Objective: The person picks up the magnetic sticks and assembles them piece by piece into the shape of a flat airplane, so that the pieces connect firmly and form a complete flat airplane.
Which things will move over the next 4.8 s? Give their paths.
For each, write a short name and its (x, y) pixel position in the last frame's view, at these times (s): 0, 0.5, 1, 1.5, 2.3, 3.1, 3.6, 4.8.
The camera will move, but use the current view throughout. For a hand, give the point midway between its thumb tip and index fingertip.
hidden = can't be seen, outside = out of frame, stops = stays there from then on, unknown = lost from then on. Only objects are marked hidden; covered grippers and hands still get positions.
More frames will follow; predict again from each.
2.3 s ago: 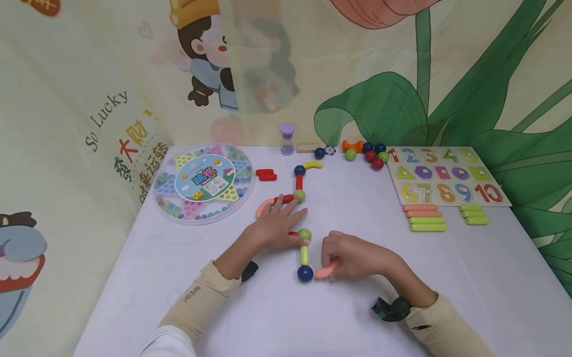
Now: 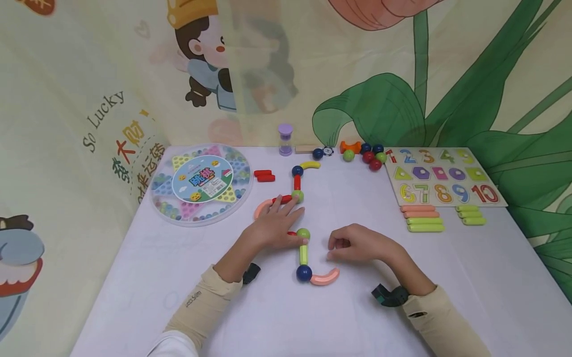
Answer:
curved pink magnetic stick: (326, 280) (326, 280) (326, 280) (326, 280) (326, 280) (326, 280) (332, 275) (335, 270)
red magnetic ball: (375, 165) (361, 165) (349, 165) (338, 166) (327, 169) stops
red magnetic ball: (368, 158) (368, 158) (368, 158) (368, 158) (373, 162) (343, 237) (347, 258) (351, 248)
right hand: (328, 255) (346, 169) (371, 165) (329, 168) (370, 161) (333, 246) (334, 274) (340, 256)

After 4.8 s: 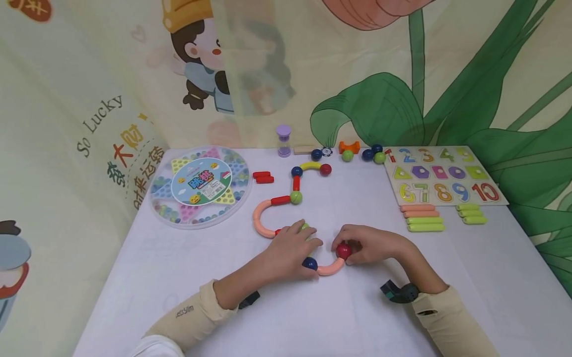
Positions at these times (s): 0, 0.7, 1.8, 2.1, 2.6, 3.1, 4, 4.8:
red magnetic ball: (344, 251) (349, 274) stops
long green magnetic stick: (426, 227) (426, 227) (353, 230) (344, 225) (344, 239) (345, 247) stops
long green magnetic stick: (425, 220) (425, 220) (425, 220) (425, 220) (425, 220) (425, 220) (420, 221) (358, 225)
right hand: (339, 257) (372, 235) (353, 228) (343, 224) (343, 239) (344, 246) (419, 225) (355, 222)

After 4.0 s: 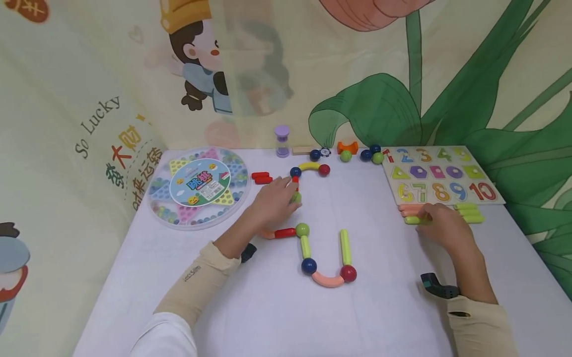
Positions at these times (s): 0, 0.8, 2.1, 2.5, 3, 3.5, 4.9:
long green magnetic stick: (418, 220) (357, 224) (325, 182) (323, 183) stops
green magnetic ball: (345, 156) (345, 156) (345, 156) (345, 156) (345, 156) (345, 156) (334, 198)
right hand: (418, 225) (354, 222) (325, 182) (325, 182) (293, 174) (284, 184) (326, 189)

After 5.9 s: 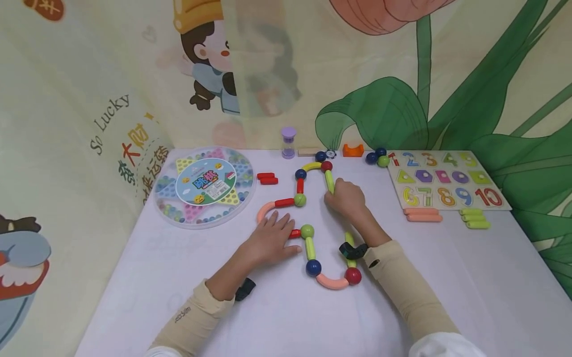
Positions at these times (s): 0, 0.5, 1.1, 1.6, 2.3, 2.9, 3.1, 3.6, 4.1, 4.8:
green magnetic ball: (382, 161) (382, 162) (381, 164) (353, 216) (342, 228) stops
short red magnetic stick: (269, 181) (269, 181) (269, 181) (269, 181) (269, 181) (269, 181) (269, 181) (266, 183) (305, 187) (317, 201)
right hand: (333, 194) (363, 165) (378, 169) (342, 219) (334, 228) (321, 202) (296, 185) (271, 186) (307, 192) (321, 203)

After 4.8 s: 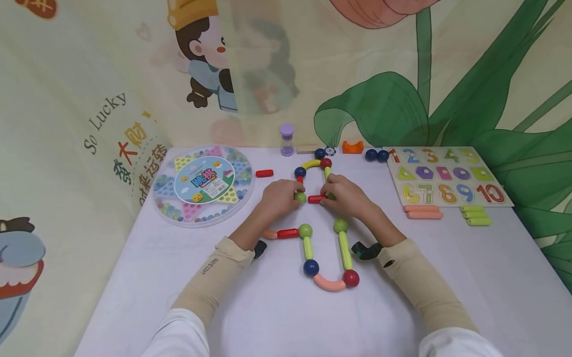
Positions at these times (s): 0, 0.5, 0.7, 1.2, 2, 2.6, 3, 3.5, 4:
short red magnetic stick: (265, 174) (265, 174) (265, 174) (271, 174) (325, 225) (324, 228) stops
left hand: (301, 199) (301, 199) (290, 186) (267, 177) (323, 228) (317, 232) (315, 228) (311, 219) (312, 218)
right hand: (320, 201) (317, 200) (324, 196) (335, 225) stops

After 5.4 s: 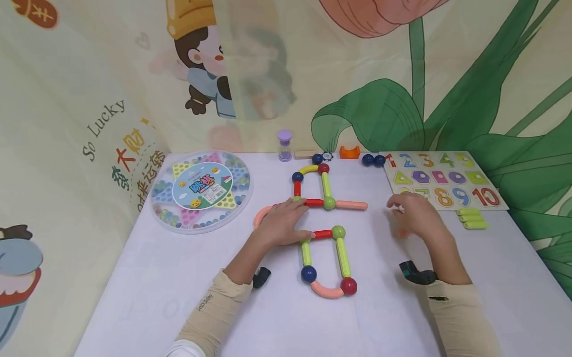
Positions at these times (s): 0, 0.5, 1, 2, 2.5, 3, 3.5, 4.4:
long pink magnetic stick: hidden (383, 224) (358, 223) stops
dark blue magnetic ball: (317, 159) (317, 159) (317, 159) (317, 159) (317, 159) (315, 160) (333, 175) (370, 207)
right hand: (386, 214) (382, 226) (355, 224) (365, 215) (355, 195) (311, 157) (343, 179) (359, 209)

